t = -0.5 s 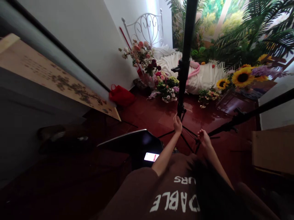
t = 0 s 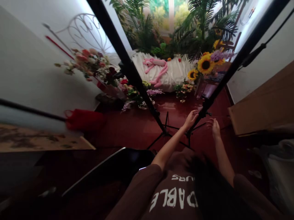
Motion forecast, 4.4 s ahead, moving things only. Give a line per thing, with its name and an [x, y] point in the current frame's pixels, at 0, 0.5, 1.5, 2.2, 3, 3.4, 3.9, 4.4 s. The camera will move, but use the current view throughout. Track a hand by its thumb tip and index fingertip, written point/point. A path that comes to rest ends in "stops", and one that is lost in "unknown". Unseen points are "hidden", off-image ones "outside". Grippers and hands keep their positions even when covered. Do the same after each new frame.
black tripod light stand: [223, 84] [220, 82] [220, 85] [220, 85] [220, 87] [221, 88] [215, 93] [215, 93]
left hand: [198, 114]/[197, 111] [208, 112]/[204, 109] [206, 111]/[204, 107] [206, 111]/[205, 109] [206, 111]/[205, 109] [203, 114]/[202, 111] [150, 118]/[149, 117] [151, 105]/[154, 105]
right hand: [213, 117]/[210, 119] [210, 115]/[210, 113] [210, 95]/[211, 95] [215, 110]/[212, 107] [211, 111]/[213, 110] [211, 111]/[213, 111] [203, 122]/[203, 124] [173, 120]/[173, 123]

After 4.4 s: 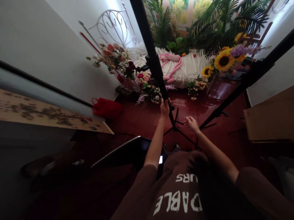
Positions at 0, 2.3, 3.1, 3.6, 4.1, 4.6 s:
black tripod light stand: [241, 87] [241, 87] [241, 87] [241, 87] [241, 87] [247, 82]
left hand: [166, 100]/[168, 100] [169, 101]/[169, 99] [170, 100]/[169, 100] [166, 104]/[166, 102] [192, 110]/[190, 109] [222, 111]/[221, 108]
right hand: [185, 116]/[185, 119] [166, 104]/[166, 93] [173, 110]/[173, 108] [182, 117]/[180, 114] [215, 119]/[215, 120] [224, 114]/[223, 114]

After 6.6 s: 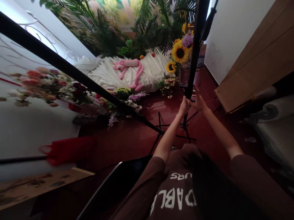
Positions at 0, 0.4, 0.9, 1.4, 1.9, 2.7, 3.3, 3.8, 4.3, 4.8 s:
black tripod light stand: [92, 86] [92, 86] [92, 86] [92, 86] [99, 92] [98, 93] [99, 93] [95, 93] [90, 93] [90, 94]
black tripod light stand: [192, 70] [193, 71] [193, 71] [189, 78] stops
right hand: [187, 99]/[191, 85] [196, 102]/[196, 94] [194, 98]/[194, 97] unknown

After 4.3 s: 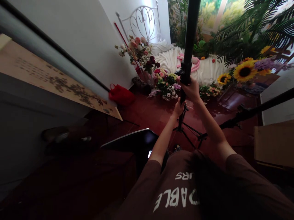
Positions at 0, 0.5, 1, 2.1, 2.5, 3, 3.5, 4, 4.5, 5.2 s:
black tripod light stand: [253, 112] [253, 112] [253, 112] [253, 112] [277, 99] [276, 99] [279, 98] [279, 99] [269, 100] [266, 101]
left hand: [185, 101]/[184, 100] [185, 101]/[184, 101] [185, 101]/[184, 101] [208, 120]/[204, 117] [237, 123]/[234, 119] stops
right hand: [177, 81]/[180, 79] [186, 111]/[187, 109] [186, 109]/[189, 109] [234, 134]/[232, 132] [240, 126]/[238, 127] [239, 128]/[238, 127] [238, 118]/[239, 116] [264, 104]/[266, 101] [245, 130]/[242, 125] unknown

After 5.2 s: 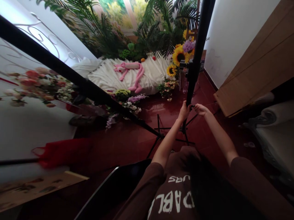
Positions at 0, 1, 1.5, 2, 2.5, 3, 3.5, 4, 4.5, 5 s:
black tripod light stand: [94, 92] [94, 92] [100, 98] [94, 99] [86, 100] [88, 98] [87, 98] [92, 98] [92, 100] [91, 103]
black tripod light stand: [193, 77] [192, 84] stops
left hand: [191, 104]/[189, 103] [144, 128]/[140, 127] [132, 115]/[135, 114] [133, 116]/[135, 114] [134, 116]/[133, 112] [135, 115]/[134, 113] [135, 115]/[136, 114] [133, 116]/[136, 115] [134, 115]/[135, 114] [134, 115]/[134, 113]

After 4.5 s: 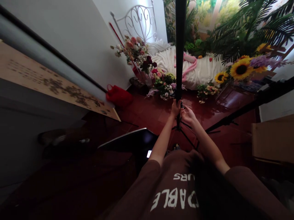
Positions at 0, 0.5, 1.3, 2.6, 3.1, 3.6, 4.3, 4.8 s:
black tripod light stand: [179, 75] [179, 77] [185, 71] stops
black tripod light stand: [253, 106] [253, 106] [253, 106] [261, 96] [267, 96] [266, 96] [260, 97] [261, 97]
left hand: [181, 100]/[180, 100] [180, 100]/[180, 98] [212, 118]/[212, 116] [232, 120]/[231, 117] [232, 121]/[230, 116] [230, 121]/[230, 112] stops
right hand: [183, 107]/[183, 107] [184, 110]/[184, 108] [236, 127]/[234, 125] [252, 115]/[253, 111] [254, 90]/[275, 75] [229, 108]/[240, 99] [237, 121]/[240, 118] [235, 122]/[235, 122]

